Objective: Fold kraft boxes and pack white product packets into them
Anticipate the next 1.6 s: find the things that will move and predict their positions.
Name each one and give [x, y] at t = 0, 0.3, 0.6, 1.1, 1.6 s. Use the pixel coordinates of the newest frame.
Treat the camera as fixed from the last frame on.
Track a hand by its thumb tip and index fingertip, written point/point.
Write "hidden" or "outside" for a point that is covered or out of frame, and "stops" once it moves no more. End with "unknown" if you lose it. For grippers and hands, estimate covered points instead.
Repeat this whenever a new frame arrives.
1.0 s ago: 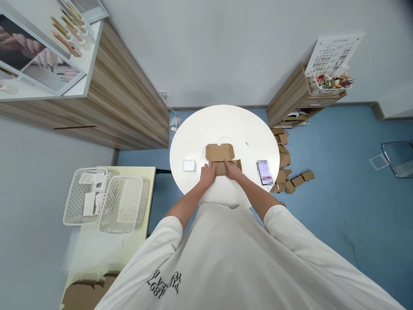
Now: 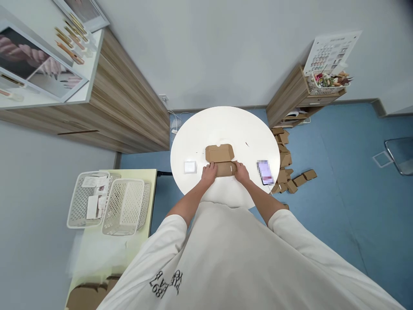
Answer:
right hand: [237, 172]/[234, 162] [233, 171]/[232, 157] [228, 173]/[229, 168] [227, 177]/[230, 171] [230, 176]/[227, 165]

